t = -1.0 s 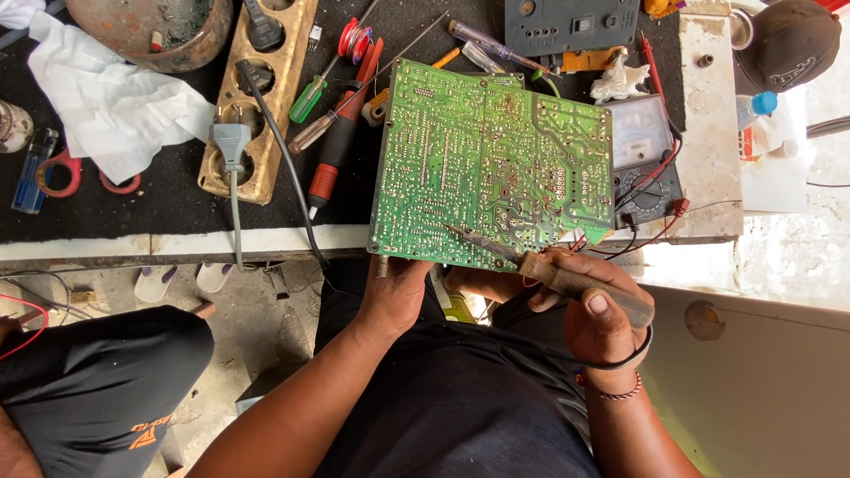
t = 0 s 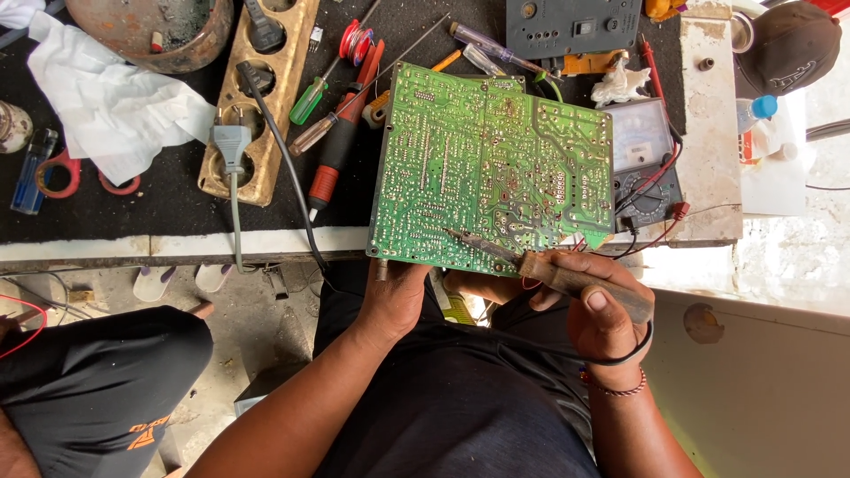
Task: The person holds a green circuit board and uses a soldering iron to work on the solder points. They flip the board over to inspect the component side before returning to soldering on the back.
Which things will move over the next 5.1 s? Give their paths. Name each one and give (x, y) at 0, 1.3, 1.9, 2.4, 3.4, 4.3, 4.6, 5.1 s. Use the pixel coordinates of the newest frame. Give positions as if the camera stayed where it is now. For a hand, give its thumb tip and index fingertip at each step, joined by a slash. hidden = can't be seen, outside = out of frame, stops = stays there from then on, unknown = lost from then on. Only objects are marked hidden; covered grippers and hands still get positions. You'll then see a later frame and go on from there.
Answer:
left hand: (435, 246)/(415, 207) (441, 241)/(435, 211) (433, 243)/(431, 214) (436, 244)/(433, 213) (439, 244)/(436, 220) (437, 250)/(433, 230) (430, 250)/(425, 232) (432, 242)/(424, 223)
right hand: (594, 297)/(562, 258) (584, 296)/(556, 261) (582, 299)/(554, 263) (590, 298)/(560, 258) (586, 300)/(556, 259) (577, 296)/(550, 258) (577, 294)/(550, 256) (569, 295)/(544, 259)

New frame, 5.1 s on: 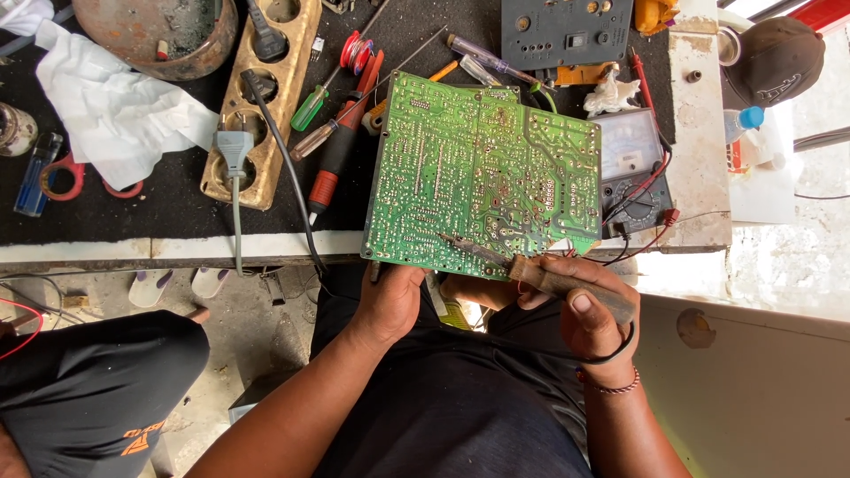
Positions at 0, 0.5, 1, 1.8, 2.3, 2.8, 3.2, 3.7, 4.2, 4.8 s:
wooden-handled soldering iron: (535, 275) (534, 275) (537, 264) (545, 273) (538, 279) (535, 282) (549, 262) (504, 216) (517, 212) (525, 220)
small electronic component: hidden hidden hidden hidden hidden hidden hidden hidden (445, 304) (464, 270)
left hand: (429, 246)/(422, 227) (432, 248)/(424, 233) (430, 252)/(424, 234) (435, 245)/(429, 227) (431, 243)/(431, 238) (424, 243)/(424, 240) (419, 234)/(427, 231) (437, 258)/(443, 265) (437, 309)/(443, 295) (459, 282)/(461, 265)
right hand: (563, 296)/(539, 262) (564, 294)/(540, 262) (573, 292)/(551, 254) (585, 303)/(566, 262) (579, 311)/(555, 268) (574, 310)/(550, 272) (584, 303)/(573, 255) (462, 273)/(489, 243) (489, 264)/(502, 236) (502, 294)/(526, 278)

